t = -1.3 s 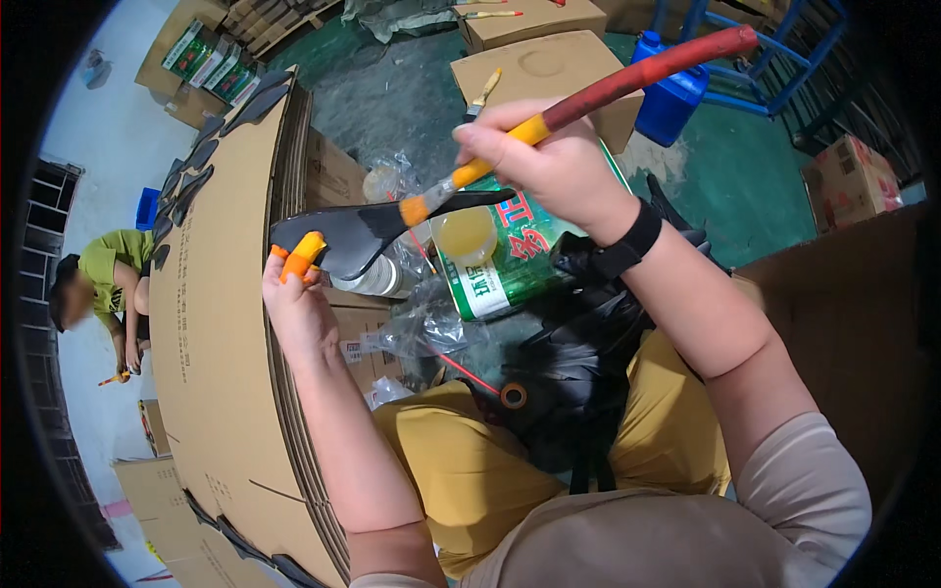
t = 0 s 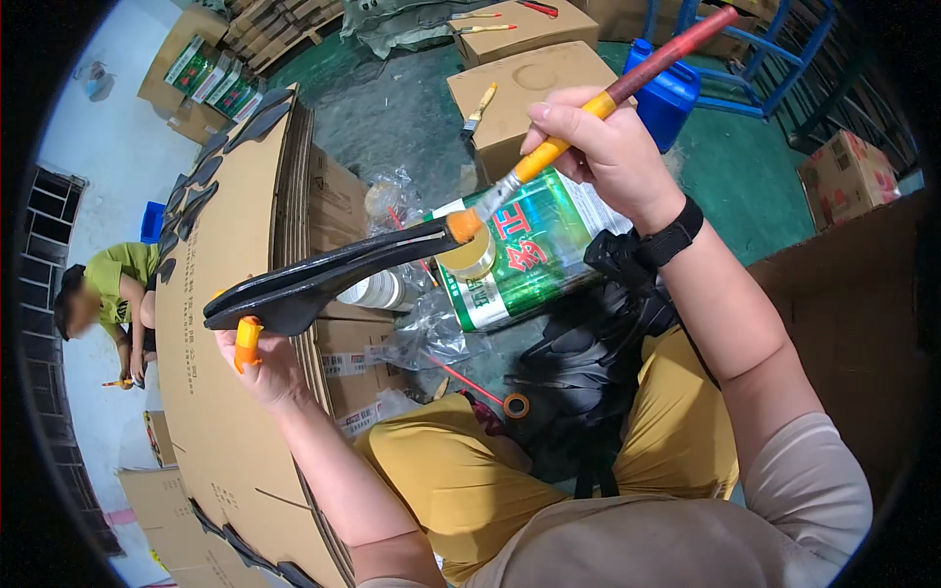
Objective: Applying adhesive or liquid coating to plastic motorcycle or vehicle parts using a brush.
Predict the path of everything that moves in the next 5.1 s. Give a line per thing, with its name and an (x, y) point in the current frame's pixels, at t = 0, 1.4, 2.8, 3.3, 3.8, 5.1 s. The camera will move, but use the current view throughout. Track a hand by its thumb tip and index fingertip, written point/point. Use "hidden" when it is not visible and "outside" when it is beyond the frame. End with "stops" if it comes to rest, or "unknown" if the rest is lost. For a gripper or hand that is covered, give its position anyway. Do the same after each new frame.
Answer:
red and yellow long-handled brush: (595, 109) (491, 108) (574, 91) (606, 67) (572, 94) (649, 182)
black V-shaped plastic part: (324, 276) (387, 298) (400, 290) (394, 276) (413, 294) (423, 170)
left hand: (244, 348)/(225, 293) (378, 369)/(377, 358) (373, 364)/(359, 368) (349, 341)/(333, 346) (389, 354)/(371, 355) (363, 235)/(351, 218)
right hand: (543, 109)/(535, 141) (457, 116)/(455, 145) (533, 100)/(530, 122) (572, 62)/(564, 83) (530, 111)/(529, 132) (606, 153)/(616, 153)

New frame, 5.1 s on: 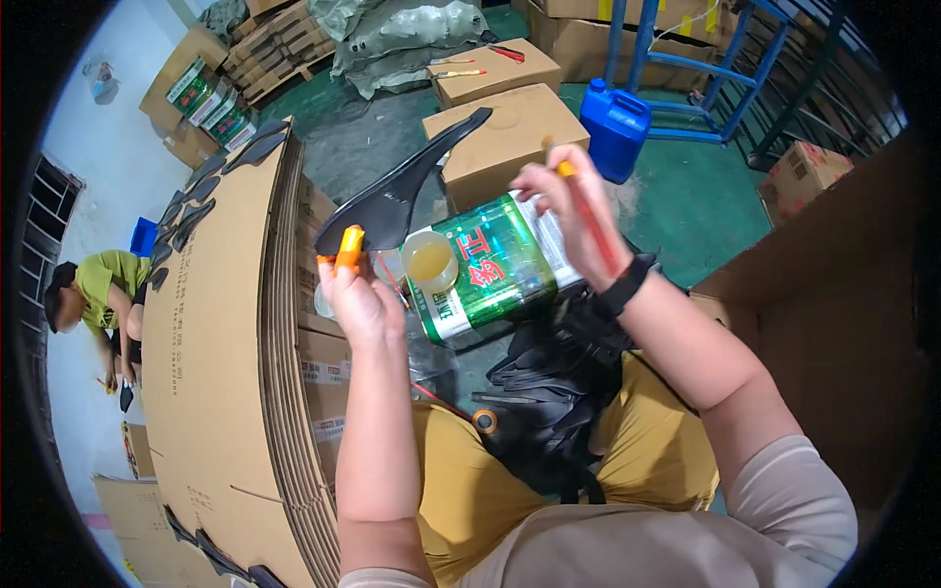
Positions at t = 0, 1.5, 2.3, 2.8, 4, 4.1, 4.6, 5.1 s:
red and yellow long-handled brush: (573, 191) (543, 227) (550, 244) (569, 179) (461, 193) (471, 195) (493, 248) (503, 232)
black V-shaped plastic part: (394, 191) (498, 248) (514, 254) (519, 249) (511, 250) stops
left hand: (344, 243)/(335, 228) (462, 327)/(465, 306) (487, 312)/(492, 299) (491, 307)/(489, 302) (480, 367)/(487, 364) (482, 363)/(489, 356) (487, 369)/(493, 364) (492, 394)/(499, 386)
right hand: (535, 170)/(545, 170) (526, 249)/(535, 226) (549, 254)/(553, 231) (541, 167)/(551, 170) (424, 224)/(436, 225) (433, 217)/(441, 226) (460, 261)/(449, 258) (492, 218)/(483, 230)

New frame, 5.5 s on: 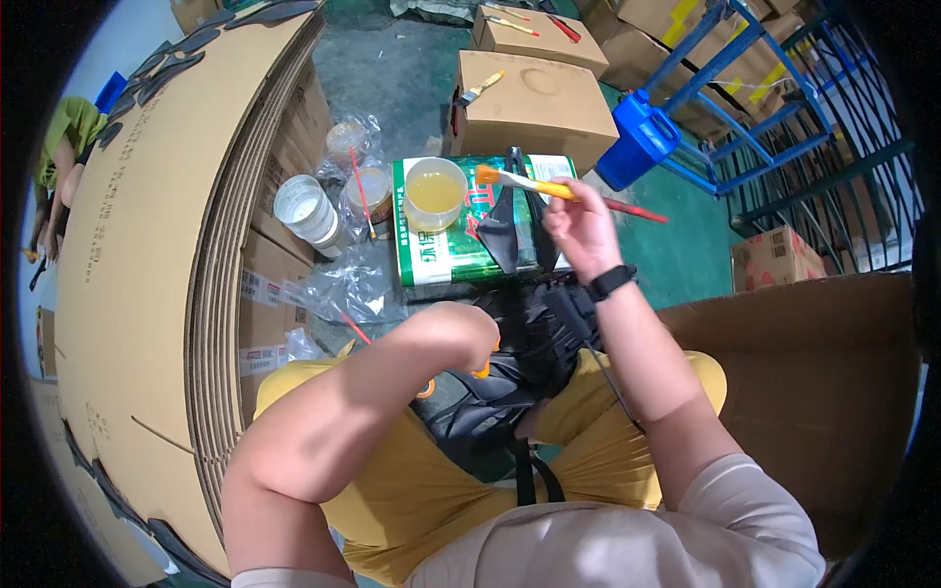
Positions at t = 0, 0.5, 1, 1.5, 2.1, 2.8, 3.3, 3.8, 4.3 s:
red and yellow long-handled brush: (569, 193) (587, 267) (600, 255) (573, 231) (569, 247) (597, 266) (636, 233) (636, 253) (640, 262)
left hand: (469, 366)/(475, 350) (469, 360)/(478, 346) (468, 357)/(481, 342) (475, 352)/(486, 337) (471, 343)/(480, 338) (477, 347)/(493, 328) (482, 339)/(498, 315) (470, 331)/(494, 310) (481, 332)/(499, 307)
right hand: (573, 181)/(558, 184) (546, 271)/(549, 272) (558, 256)/(559, 257) (537, 222)/(539, 224) (528, 239)/(530, 244) (555, 270)/(556, 273) (603, 222)/(598, 229) (599, 250)/(598, 256) (604, 252)/(605, 255)

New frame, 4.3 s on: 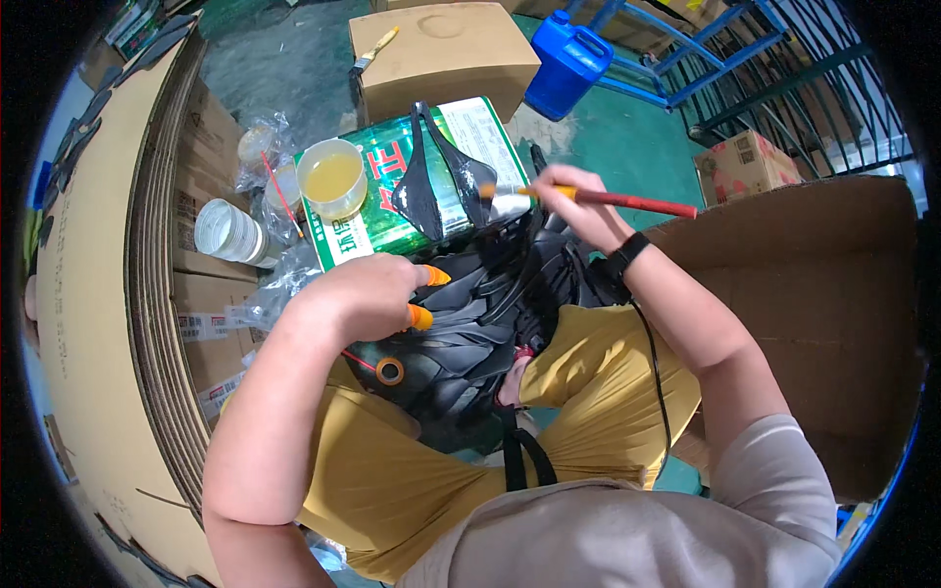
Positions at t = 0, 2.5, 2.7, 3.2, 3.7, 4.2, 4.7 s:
red and yellow long-handled brush: (585, 196) (570, 213) (576, 224) (674, 159) (704, 136) (704, 130) (725, 123)
black V-shaped plastic part: (438, 175) (438, 175) (438, 175) (438, 175) (438, 175) (440, 178) (489, 157)
left hand: (412, 316)/(430, 282) (405, 321)/(417, 286) (403, 314)/(413, 280) (397, 202)/(393, 163) (410, 100)/(402, 89) (413, 95)/(412, 90) (431, 71)/(406, 52)
right hand: (540, 192)/(543, 196) (529, 215)/(530, 213) (527, 228)/(529, 228) (648, 129)/(629, 134) (691, 106)/(669, 103) (688, 102)/(667, 97) (716, 93)/(698, 81)

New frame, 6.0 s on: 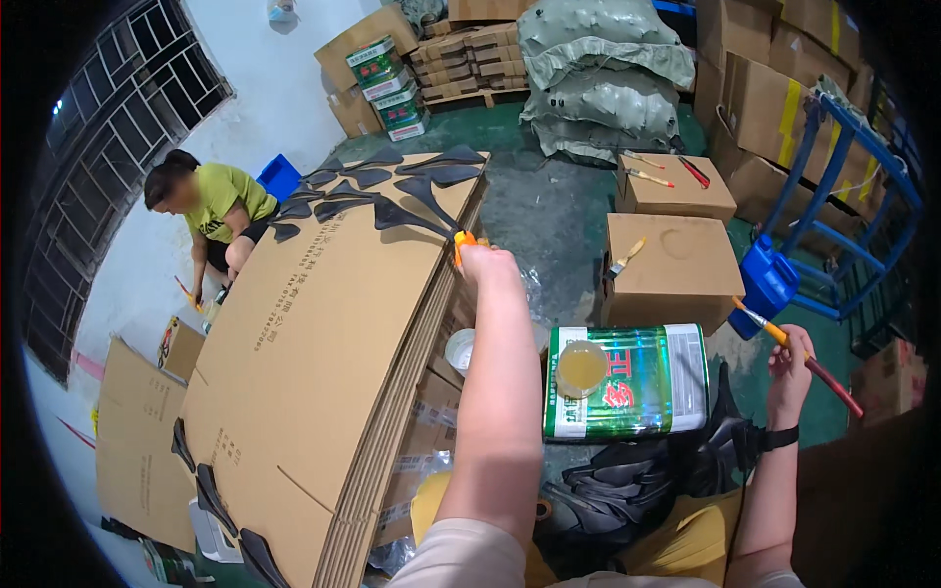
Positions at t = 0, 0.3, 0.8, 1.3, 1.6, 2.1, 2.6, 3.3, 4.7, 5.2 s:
red and yellow long-handled brush: (794, 348) (787, 340) (775, 339) (772, 337) (770, 337) (768, 336) (766, 338) (764, 341) hidden (768, 343)
left hand: (461, 240)/(460, 238) (469, 233)/(468, 232) (466, 226)/(464, 227) (471, 219)/(463, 223) (471, 212)/(466, 217) (478, 209)/(477, 211) (478, 207)/(471, 197) (473, 206)/(476, 193) (482, 222)/(482, 216) (473, 283)/(462, 265)
right hand: (797, 330)/(786, 330) (788, 324)/(776, 326) (777, 322)/(767, 325) (772, 320)/(761, 323) unknown

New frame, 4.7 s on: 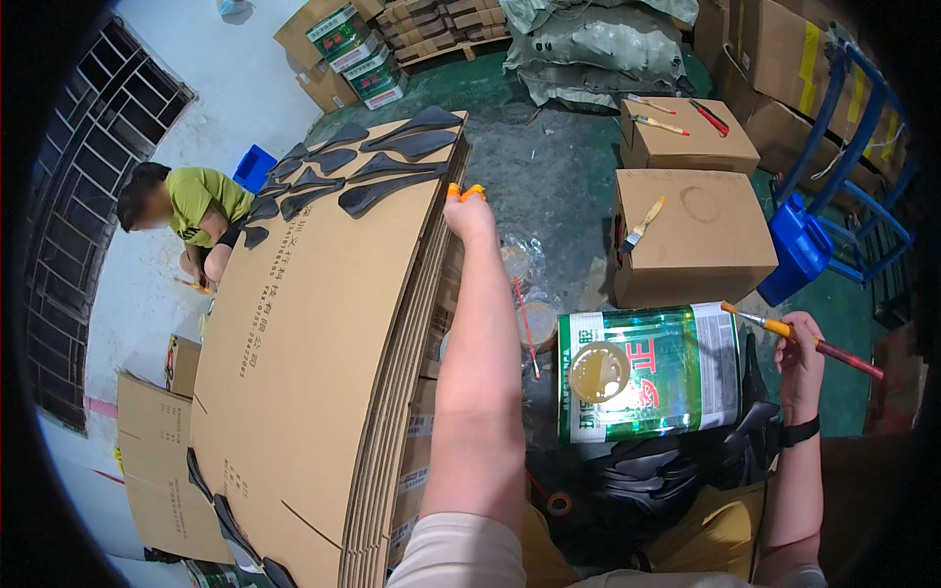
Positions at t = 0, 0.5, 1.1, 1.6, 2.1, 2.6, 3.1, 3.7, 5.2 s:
red and yellow long-handled brush: hidden (815, 349) (814, 434) (845, 448) (844, 443) (835, 450) (826, 429) (785, 435) (731, 423)
black V-shaped plastic part: hidden hidden hidden (707, 451) (701, 523) (753, 472) (732, 438) (661, 451) (617, 434)
left hand: (467, 194)/(466, 187) (458, 281)/(444, 257) (631, 491)/(624, 485) (668, 482)/(662, 475) (635, 531)/(632, 524) (619, 553)/(631, 519) (626, 552)/(638, 504) (591, 455)/(582, 401) (565, 439)/(542, 415)

